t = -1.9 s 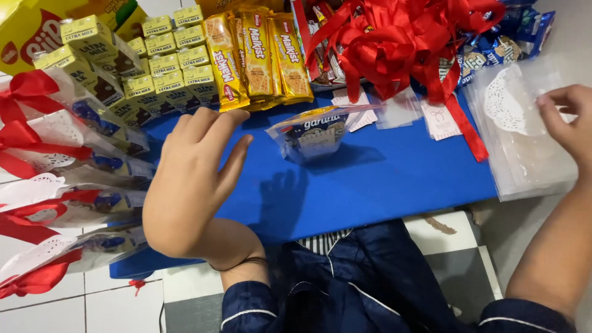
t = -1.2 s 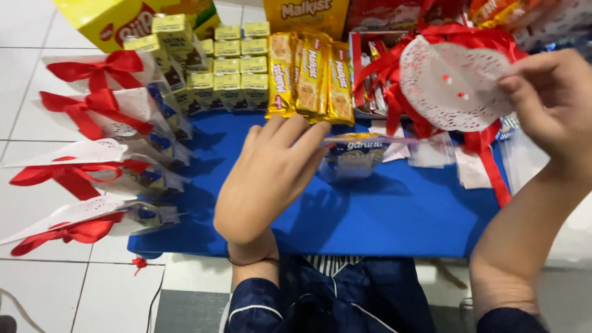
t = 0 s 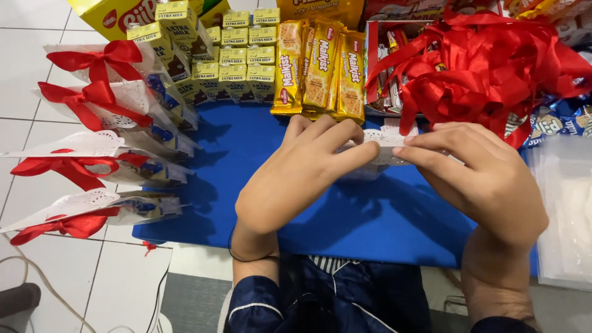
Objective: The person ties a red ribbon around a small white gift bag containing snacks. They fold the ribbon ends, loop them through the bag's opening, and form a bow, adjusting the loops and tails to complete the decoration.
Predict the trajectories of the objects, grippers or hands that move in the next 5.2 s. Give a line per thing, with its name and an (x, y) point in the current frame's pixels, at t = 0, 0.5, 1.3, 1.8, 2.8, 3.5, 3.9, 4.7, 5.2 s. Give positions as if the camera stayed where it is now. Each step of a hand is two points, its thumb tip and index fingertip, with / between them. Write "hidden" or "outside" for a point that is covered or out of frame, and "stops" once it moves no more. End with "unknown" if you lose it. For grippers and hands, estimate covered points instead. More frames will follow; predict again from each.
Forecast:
clear gift bag of snacks: (363, 170) (362, 173) (359, 170) (347, 173) (354, 172) (352, 173) (351, 173) (362, 168) (356, 170)
left hand: (348, 159)/(364, 155) (352, 160)/(380, 154) (339, 149)/(357, 152) (342, 137)/(358, 141) (353, 138)/(356, 143) (352, 141)/(361, 138) (353, 140)/(362, 137) (345, 163)/(367, 132) (319, 305)/(365, 314)
right hand: (415, 158)/(403, 150) (413, 171)/(403, 152) (423, 160)/(414, 147) (413, 149)/(397, 130) (407, 155)/(392, 133) (409, 158)/(392, 130) (411, 158)/(391, 133) (458, 178)/(462, 102) (520, 93)/(531, 60)

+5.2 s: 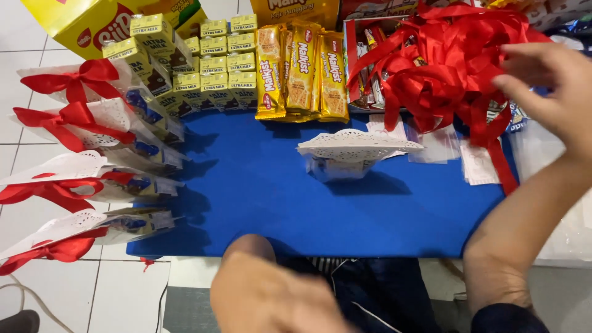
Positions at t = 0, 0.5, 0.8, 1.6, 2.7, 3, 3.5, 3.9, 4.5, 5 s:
red satin ribbon strip: hidden hidden (491, 52) (542, 214) (456, 220) (408, 212) (395, 213) (406, 223) (409, 213) (403, 215)
left hand: (311, 311)/(359, 315) (315, 271)/(361, 265) (272, 160)/(292, 155) (358, 288)/(393, 263) (324, 263)/(341, 237) (406, 248)/(383, 210) (388, 199)/(368, 204) (393, 217)/(389, 211) (393, 210)/(397, 200) (393, 206)/(399, 196)
right hand: (496, 83)/(504, 50) (448, 86)/(450, 48) (516, 46)/(516, 17) (550, 277)/(504, 266) (578, 185)/(556, 156) (413, 215)/(410, 179) (416, 210)/(453, 163) (414, 219)/(437, 203) (410, 217)/(421, 181) (419, 207)/(408, 202)

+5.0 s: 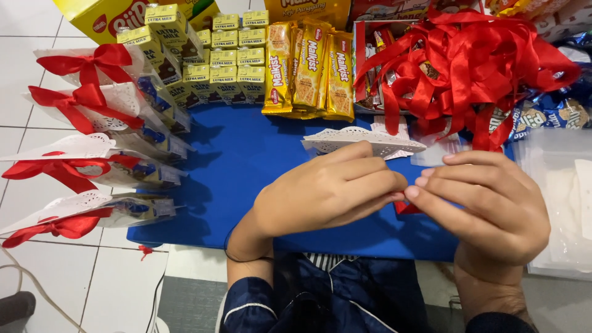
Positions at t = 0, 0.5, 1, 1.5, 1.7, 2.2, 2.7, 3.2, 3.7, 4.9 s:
white paper doily: (361, 140) (361, 140) (361, 140) (361, 140) (361, 140) (361, 140) (374, 150) (378, 143) (375, 145) (360, 147)
red satin ribbon strip: (405, 203) (410, 176) (406, 208) (405, 192) (412, 186) (413, 179) (373, 194) (375, 191) (386, 188) (382, 188)
left hand: (396, 194)/(403, 185) (393, 193)/(398, 181) (399, 193)/(404, 184) (396, 193)/(400, 181) (400, 195)/(404, 185) (389, 199)/(401, 178) (348, 152)/(361, 147) (350, 164)/(365, 165) (377, 187)/(372, 170) (354, 122)/(349, 127)
right hand: (422, 196)/(411, 192) (417, 185)/(403, 192) (416, 204)/(419, 189) (412, 177)/(406, 194) (402, 199)/(409, 192) (429, 193)/(435, 178) (391, 183)/(393, 170) (396, 166)/(402, 161) (395, 164)/(404, 162) (399, 143)/(391, 130)

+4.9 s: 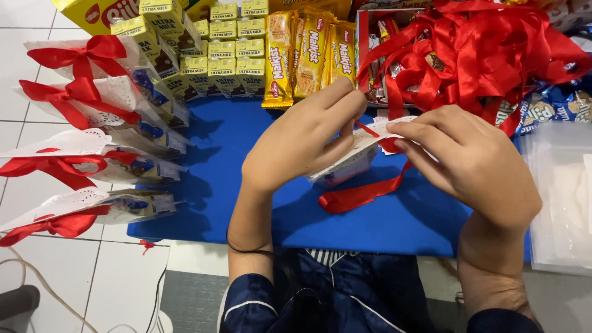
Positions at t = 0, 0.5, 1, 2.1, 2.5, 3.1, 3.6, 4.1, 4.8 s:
white paper doily: (363, 145) (363, 148) (360, 145) (357, 151) (359, 158) (365, 159) (384, 155) (377, 159) (373, 154)
clear gift bag of snacks: (346, 170) (347, 170) (346, 169) (347, 169) (345, 177) (355, 176) (361, 178) (367, 179) (354, 174)
left hand: (356, 119)/(351, 124) (376, 129)/(367, 127) (358, 124)/(357, 127) (355, 115)/(356, 122) (338, 110)/(348, 104) (373, 136)/(357, 139) (393, 150)/(374, 148) (381, 166)/(385, 141) (346, 153)/(352, 148)
right hand: (403, 140)/(395, 126) (397, 152)/(398, 135) (400, 142)/(397, 130) (404, 137)/(400, 131) (401, 166)/(403, 157) (390, 175)/(377, 159) (385, 159)/(398, 155) (386, 162)/(392, 155) (365, 129)/(370, 119)

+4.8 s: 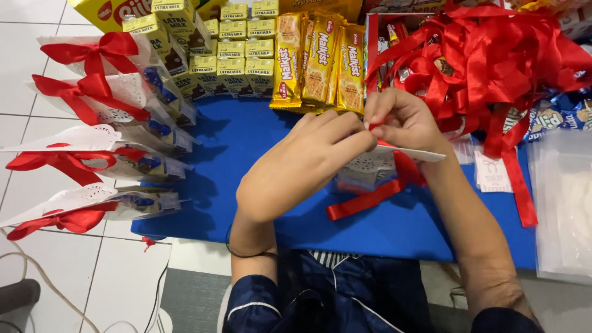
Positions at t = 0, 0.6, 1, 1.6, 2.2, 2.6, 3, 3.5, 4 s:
white paper doily: (384, 156) (383, 170) (384, 169) (384, 169) (384, 171) (390, 166) stops
clear gift bag of snacks: (363, 176) (358, 186) (359, 185) (357, 186) (359, 190) (367, 188) (362, 191) (366, 189) (363, 186)
red satin ribbon strip: (396, 181) (402, 179) (403, 179) (403, 180) (406, 182) (411, 189) (409, 195) (412, 193) (407, 188)
left hand: (357, 154)/(363, 150) (341, 144)/(355, 151) (340, 144)/(356, 154) (347, 147)/(369, 143) (353, 155)/(369, 143) (356, 158)/(366, 160) (356, 152)/(363, 162) (365, 144)/(365, 161) (361, 156)/(366, 157)
right hand: (374, 131)/(379, 122) (380, 153)/(375, 154) (381, 155)/(373, 155) (390, 158)/(379, 137) (388, 154)/(374, 136) (387, 152)/(372, 135) (374, 141)/(370, 133) (375, 137)/(374, 133) (374, 137)/(374, 128)

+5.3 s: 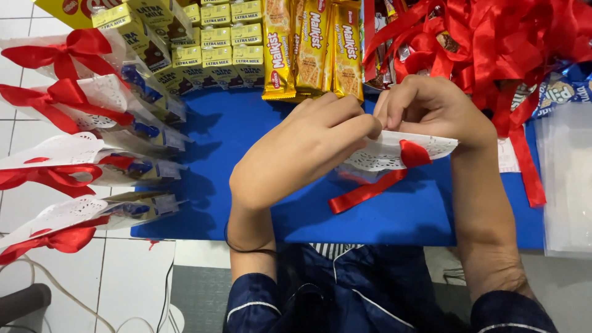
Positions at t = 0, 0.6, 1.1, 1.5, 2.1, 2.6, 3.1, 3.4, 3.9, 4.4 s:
left hand: (371, 136)/(362, 137) (367, 140)/(364, 135) (364, 140)/(366, 135) (365, 140)/(369, 135) (359, 152)/(361, 146) (351, 137)/(363, 144) (351, 140)/(384, 117) (345, 141)/(364, 143) (345, 141)/(359, 143) (352, 144)/(367, 134)
right hand: (391, 131)/(394, 127) (390, 133)/(391, 120) (387, 133)/(391, 119) (390, 130)/(389, 111) (415, 169)/(388, 96) (424, 160)/(387, 92) (388, 138)/(370, 95) (389, 136)/(367, 103) (383, 132)/(369, 96) (411, 126)/(375, 90)

